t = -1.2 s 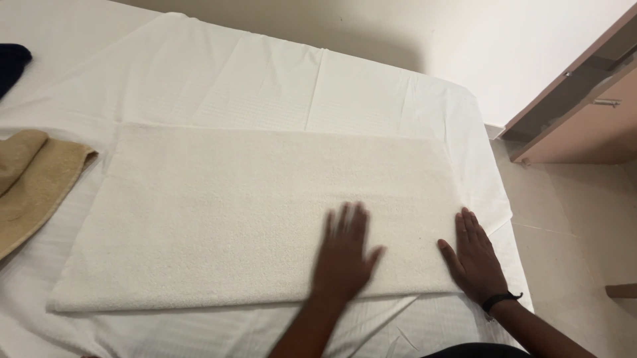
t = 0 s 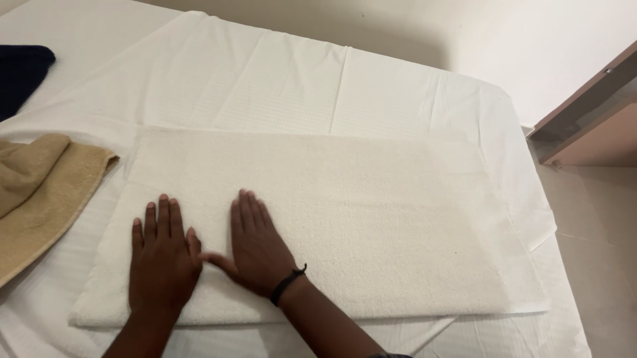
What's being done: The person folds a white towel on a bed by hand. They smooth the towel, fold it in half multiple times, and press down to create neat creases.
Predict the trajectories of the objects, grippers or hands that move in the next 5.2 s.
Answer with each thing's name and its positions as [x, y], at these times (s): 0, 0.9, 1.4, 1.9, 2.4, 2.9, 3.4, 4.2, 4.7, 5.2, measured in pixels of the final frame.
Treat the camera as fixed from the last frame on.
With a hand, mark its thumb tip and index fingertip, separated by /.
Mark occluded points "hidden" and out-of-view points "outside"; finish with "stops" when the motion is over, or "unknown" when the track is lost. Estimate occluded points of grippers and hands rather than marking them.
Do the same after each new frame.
left hand: [192, 231]/[170, 200] [342, 211]/[319, 174] [263, 167]/[233, 141] [206, 144]/[170, 126] [363, 166]/[353, 137] [208, 154]/[182, 129] [208, 156]/[182, 129] [206, 157]/[178, 131] [200, 216]/[169, 184] [110, 250]/[68, 249]
right hand: [206, 261]/[239, 201] [438, 205]/[465, 181] [437, 204]/[463, 181] [436, 203]/[461, 179] [438, 201]/[464, 178] [416, 203]/[448, 174] [228, 202]/[260, 157] [446, 172]/[474, 156] [478, 233]/[510, 216] [485, 261]/[520, 270]

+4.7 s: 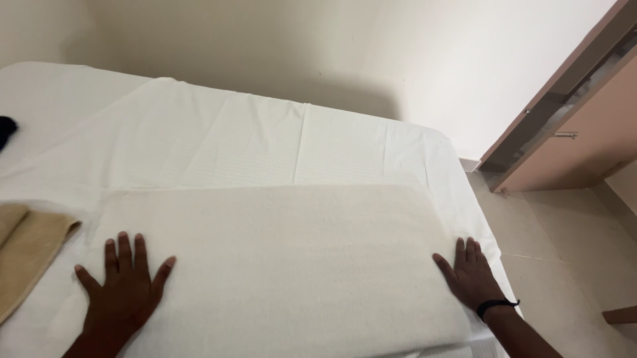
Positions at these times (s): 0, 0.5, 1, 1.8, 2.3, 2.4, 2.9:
white towel: [269, 266] [271, 260] [274, 267] [261, 268] [257, 275] [260, 275] [274, 269]
left hand: [166, 267]/[134, 237] [69, 313]/[21, 316] [66, 342]/[40, 349] [85, 323]/[50, 317] [121, 290]/[89, 285] [125, 290]/[91, 283] [105, 300]/[63, 315]
right hand: [436, 258]/[463, 239] [446, 284]/[480, 289] [469, 295]/[482, 301] [445, 278]/[453, 264] [380, 303]/[383, 287] [401, 284]/[408, 273] [461, 275]/[482, 280]

